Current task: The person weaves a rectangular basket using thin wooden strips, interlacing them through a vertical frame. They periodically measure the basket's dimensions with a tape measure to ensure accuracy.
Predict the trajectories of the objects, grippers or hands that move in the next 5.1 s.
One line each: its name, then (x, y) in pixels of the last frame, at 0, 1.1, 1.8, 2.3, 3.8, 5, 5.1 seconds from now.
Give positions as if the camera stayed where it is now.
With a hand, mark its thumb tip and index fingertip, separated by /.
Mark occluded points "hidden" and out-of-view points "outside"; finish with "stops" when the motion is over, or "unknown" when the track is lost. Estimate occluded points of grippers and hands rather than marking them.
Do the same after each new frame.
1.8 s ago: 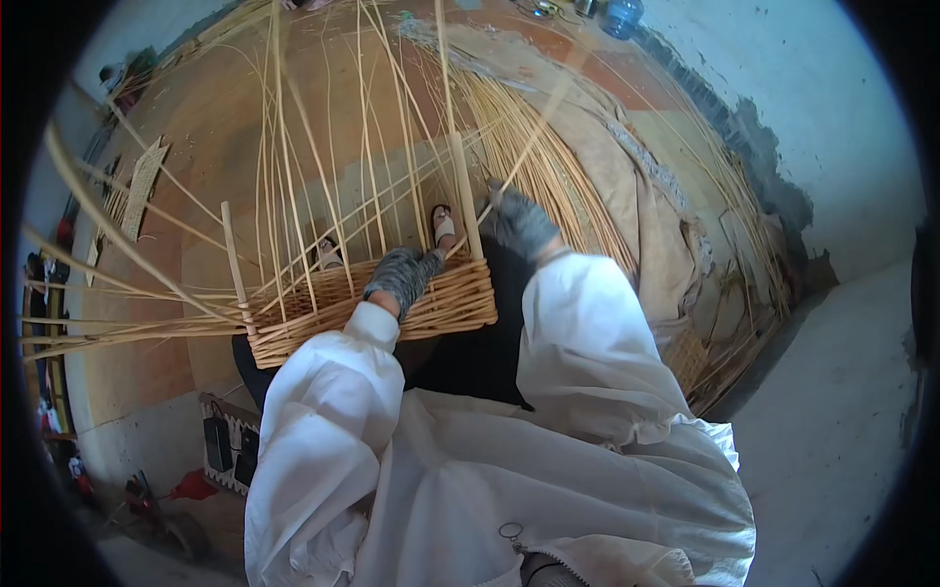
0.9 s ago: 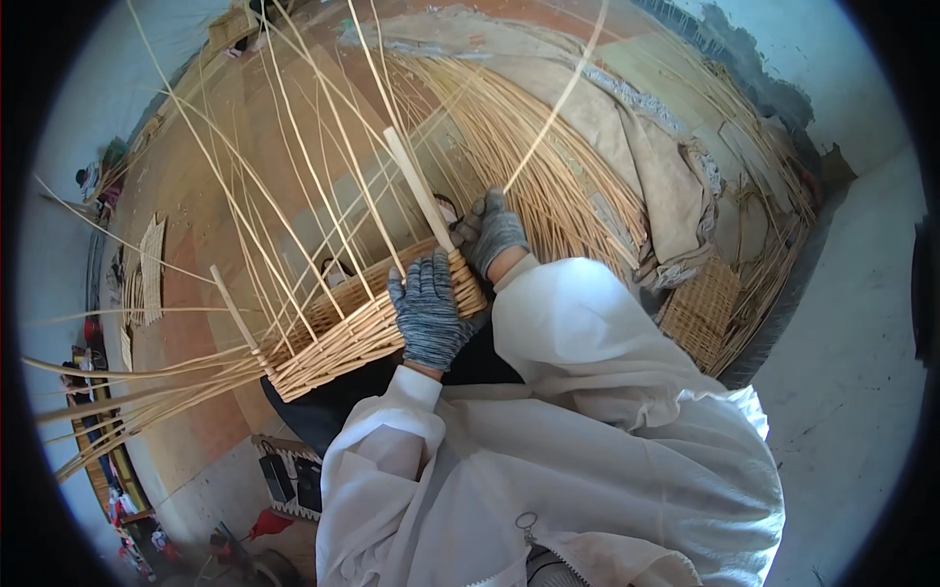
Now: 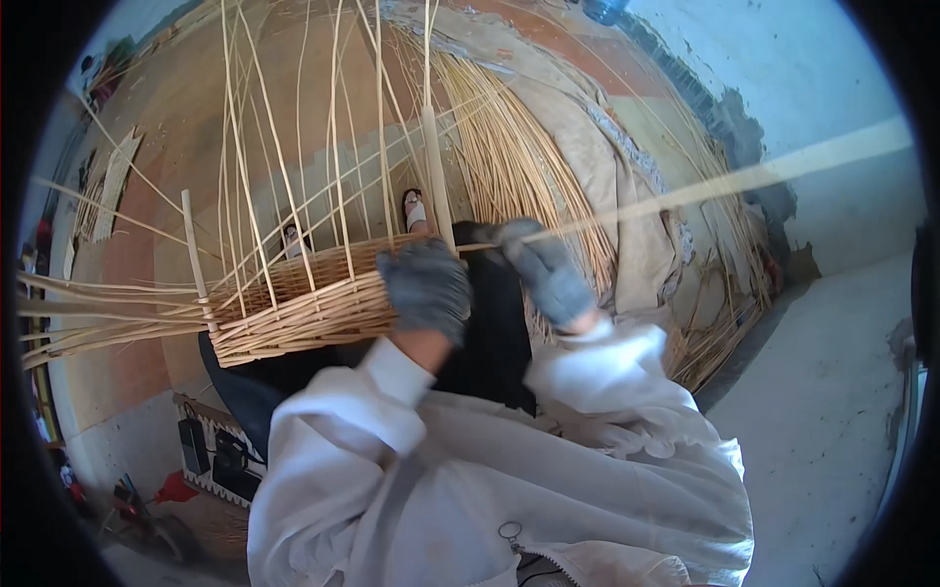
rectangular wicker basket: (335, 301) (379, 282) (356, 284) (252, 327) (307, 306) (335, 293) (338, 291)
left hand: (465, 257)/(439, 244) (476, 96)/(488, 122) (220, 249)/(234, 234) (228, 318)/(220, 299) (257, 313)/(251, 301) (313, 285)/(304, 286) (311, 275)/(301, 277)
right hand: (522, 225)/(512, 219) (442, 235)/(453, 222) (197, 326)/(200, 248) (164, 293)/(185, 287) (274, 207)/(278, 207) (369, 191)/(372, 186) (306, 169)/(307, 152)

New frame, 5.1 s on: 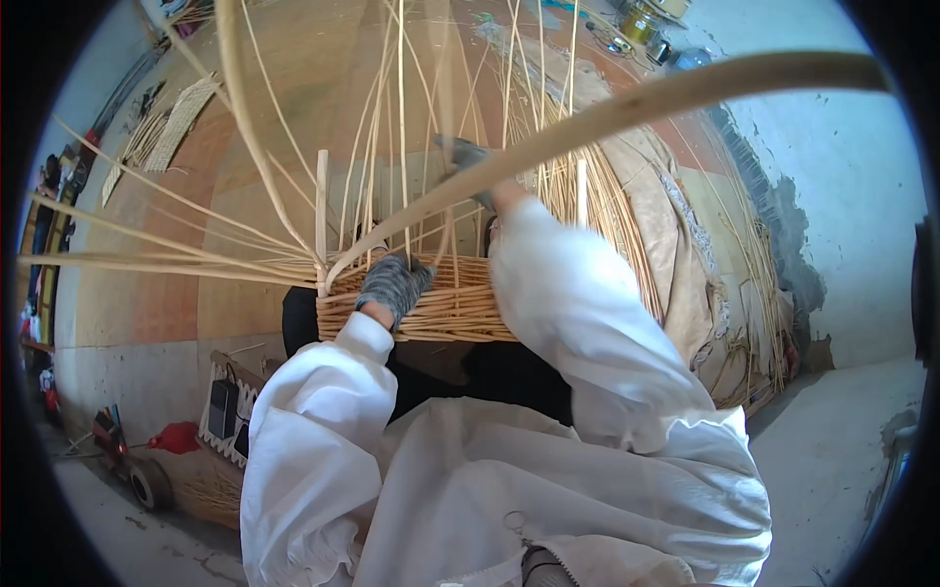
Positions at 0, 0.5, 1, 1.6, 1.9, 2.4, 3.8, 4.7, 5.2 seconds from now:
rectangular wicker basket: (448, 298) (450, 301) (458, 299) (445, 298) (455, 303) (441, 299) (432, 308) (417, 312) (425, 308)
left hand: (427, 276)/(413, 276) (439, 232)/(423, 219) (449, 247)/(439, 244) (497, 260)/(479, 266) (507, 267)/(489, 271) (499, 255)/(497, 254) (338, 304)/(325, 275) (357, 309)/(348, 289) (368, 283)/(357, 289)
right hand: (455, 180)/(456, 164) (568, 247)/(569, 236) (567, 263)/(565, 257) (523, 179)/(526, 154) (592, 260)/(599, 240) (528, 194)/(537, 173) (395, 273)/(388, 269) (468, 270)/(479, 269) (402, 210)/(412, 193)

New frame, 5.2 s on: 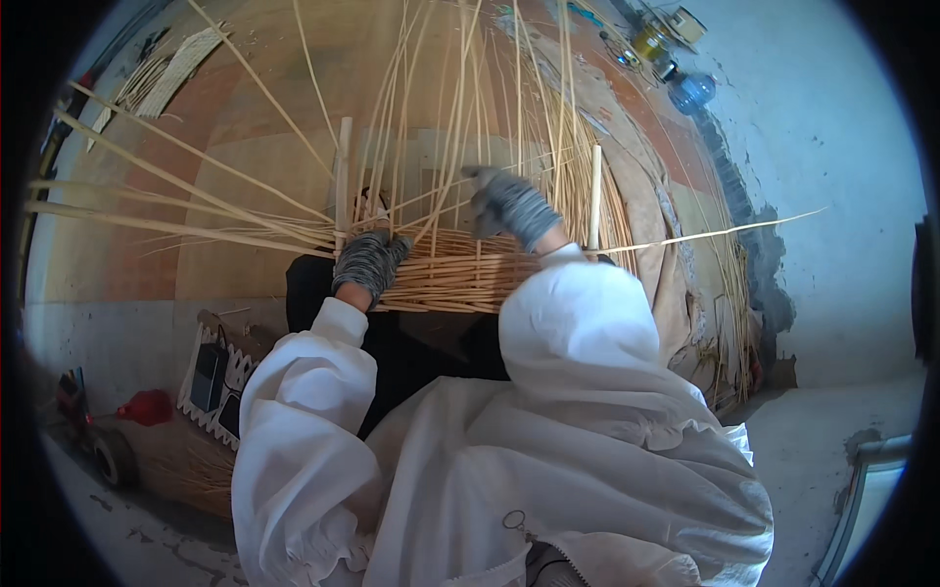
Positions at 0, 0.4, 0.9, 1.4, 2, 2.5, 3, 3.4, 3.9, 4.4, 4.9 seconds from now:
rectangular wicker basket: (463, 273) (452, 275) (464, 281) (474, 284) (471, 285) (472, 286) (466, 294) (476, 266) (556, 193) (563, 220) (535, 226)
left hand: (409, 241)/(391, 247) (418, 250)/(397, 259) (426, 245)/(402, 230) (499, 263)/(480, 257) (500, 209)/(466, 181) (567, 268)/(543, 253) (352, 268)/(346, 247) (335, 175)/(346, 184) (408, 106)/(424, 111) (408, 85)/(427, 82) (385, 176)/(378, 162)
right hand: (464, 171)/(467, 158) (449, 125)/(456, 99) (548, 225)/(545, 206) (563, 216)/(563, 218) (605, 249)/(626, 226) (595, 170)/(605, 150) (591, 254)/(605, 244) (606, 194)/(622, 210) (663, 166)/(663, 186) (724, 214)/(711, 210) (649, 256)/(635, 258)

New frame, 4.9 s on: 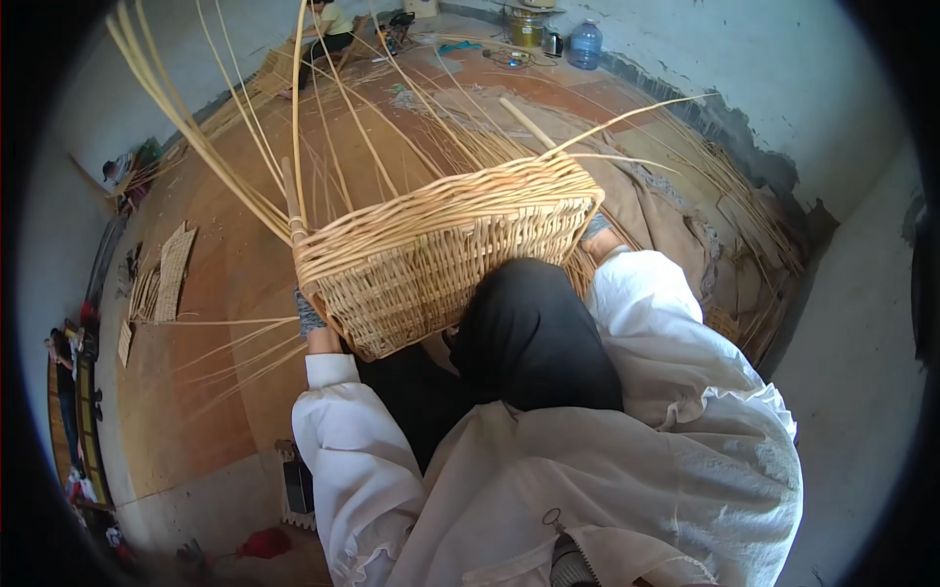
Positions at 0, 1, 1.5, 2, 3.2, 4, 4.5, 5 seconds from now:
rectangular wicker basket: (444, 252) (437, 235) (431, 239) (423, 178) (415, 194) (410, 182) (422, 195) (444, 202)
left hand: (301, 287)/(297, 279) (281, 247)/(293, 240) (270, 239)/(284, 242) (300, 166)/(311, 167) (309, 207)/(311, 210) (325, 209)/(314, 218) (288, 160)/(279, 145) (341, 211)/(330, 221)
right hand: (576, 205)/(567, 217) (541, 155)/(532, 167) (537, 149)/(534, 163) (390, 108)/(388, 88) (427, 152)/(430, 153) (411, 111)/(412, 115) (432, 127)/(432, 137) (414, 132)/(411, 141)

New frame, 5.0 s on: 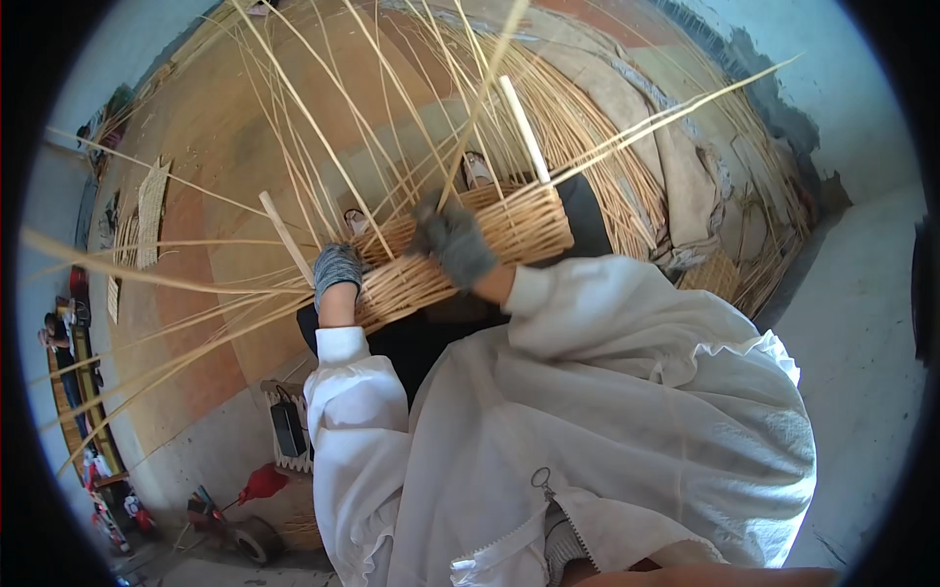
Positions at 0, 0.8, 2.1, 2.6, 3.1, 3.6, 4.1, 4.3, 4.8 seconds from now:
rectangular wicker basket: (452, 252) (439, 269) (451, 266) (454, 262) (433, 284) (407, 288) (404, 289) (421, 281) (426, 282)
left hand: (353, 250)/(344, 254) (402, 257)/(395, 264) (478, 214)/(461, 226) (501, 209)/(459, 201) (469, 294)/(436, 267) (346, 309)/(330, 310) (340, 310)/(317, 303) (353, 298)/(323, 291) (330, 320)/(318, 323)
right hand: (419, 208)/(417, 215) (383, 139)/(365, 107) (460, 102)/(455, 80) (580, 136)/(573, 108) (617, 161)/(625, 155) (339, 230)/(337, 223) (456, 271)/(435, 252) (412, 212)/(413, 206) (390, 233)/(394, 246)

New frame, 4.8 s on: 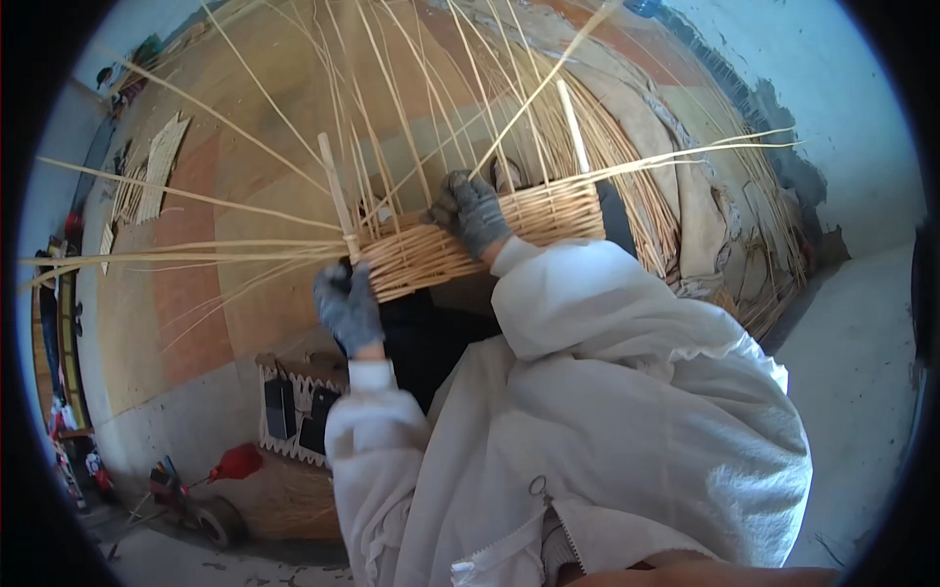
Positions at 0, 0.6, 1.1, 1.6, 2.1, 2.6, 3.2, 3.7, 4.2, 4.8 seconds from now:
rectangular wicker basket: (477, 235) (465, 238) (484, 235) (471, 237) (490, 225) (487, 229) (508, 222) (486, 233) (505, 240) (459, 253)
left hand: (369, 256)/(352, 260) (420, 216)/(405, 215) (517, 233)/(482, 191) (525, 234)/(481, 194) (522, 179)/(493, 183) (590, 191)/(550, 141) (611, 201)/(587, 158) (631, 179)/(625, 172) (566, 143)/(563, 136) (341, 215)/(364, 204)
right hand: (453, 181)/(453, 194) (442, 137)/(439, 130) (516, 138)/(515, 132) (487, 125)/(487, 98) (603, 140)/(593, 132) (595, 105)/(591, 104) (659, 165)/(650, 150) (572, 171)/(566, 170) (571, 176)/(579, 175) (432, 183)/(416, 149)

